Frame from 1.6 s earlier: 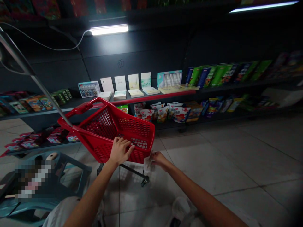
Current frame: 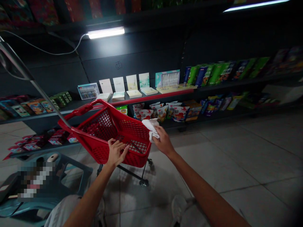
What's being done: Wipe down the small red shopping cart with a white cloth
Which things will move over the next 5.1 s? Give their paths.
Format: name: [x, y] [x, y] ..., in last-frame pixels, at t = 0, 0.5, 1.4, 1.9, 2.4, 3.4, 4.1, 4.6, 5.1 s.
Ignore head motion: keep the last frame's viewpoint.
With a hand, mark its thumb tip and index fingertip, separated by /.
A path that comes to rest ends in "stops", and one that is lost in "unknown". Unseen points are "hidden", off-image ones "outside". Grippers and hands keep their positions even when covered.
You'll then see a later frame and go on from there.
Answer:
small red shopping cart: [112, 134] [122, 139] [131, 140] [129, 140] stops
white cloth: [151, 128] [133, 165] [130, 169] [127, 172] [125, 142] [121, 136] [126, 133] [131, 110] [134, 139]
left hand: [128, 146]/[125, 153] [121, 152]/[118, 159] [118, 146]/[115, 153] [110, 141]/[109, 130] [112, 145]/[115, 134] [114, 146]/[116, 133] [115, 146]/[112, 130] [114, 145]/[112, 130] [113, 143]/[112, 128]
right hand: [153, 137]/[150, 129] [132, 169]/[137, 168] unknown

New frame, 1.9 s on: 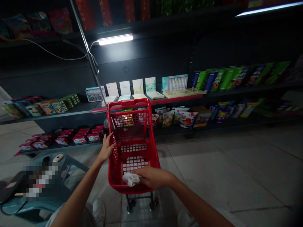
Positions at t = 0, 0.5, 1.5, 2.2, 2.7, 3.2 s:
white cloth: [131, 179] [130, 147] [125, 139] [131, 136] [137, 114] [139, 144]
left hand: [114, 144]/[114, 134] [116, 149]/[119, 137] [118, 150]/[120, 137] [118, 150]/[117, 134] [118, 149]/[117, 134] [117, 147]/[116, 132]
right hand: [136, 181]/[132, 184] [130, 150]/[128, 144] [124, 141]/[124, 137] [130, 138]/[130, 133] [137, 115]/[138, 111] [137, 139]/[138, 138]

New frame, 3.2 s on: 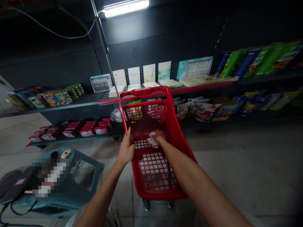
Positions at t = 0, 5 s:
white cloth: [153, 140] [138, 151]
right hand: [152, 135]/[152, 133] [128, 149]/[130, 149]

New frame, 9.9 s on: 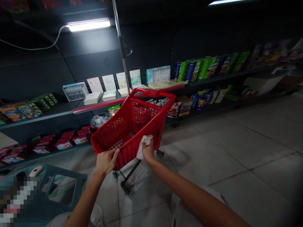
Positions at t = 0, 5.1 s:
small red shopping cart: [132, 129] [117, 138]
left hand: [118, 150]/[118, 157] [124, 147]/[127, 141]

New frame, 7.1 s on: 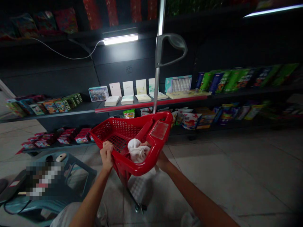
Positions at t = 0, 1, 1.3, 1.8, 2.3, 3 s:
small red shopping cart: [129, 140] [134, 134] [131, 136] [130, 138] [129, 140] [118, 145]
white cloth: hidden [141, 157] [147, 150] [165, 121] [161, 127] [180, 123]
left hand: [110, 146]/[113, 154] [129, 152]/[132, 155] [132, 153]/[129, 162] [114, 150]/[112, 158] [112, 149]/[115, 150] [123, 150]/[120, 156]

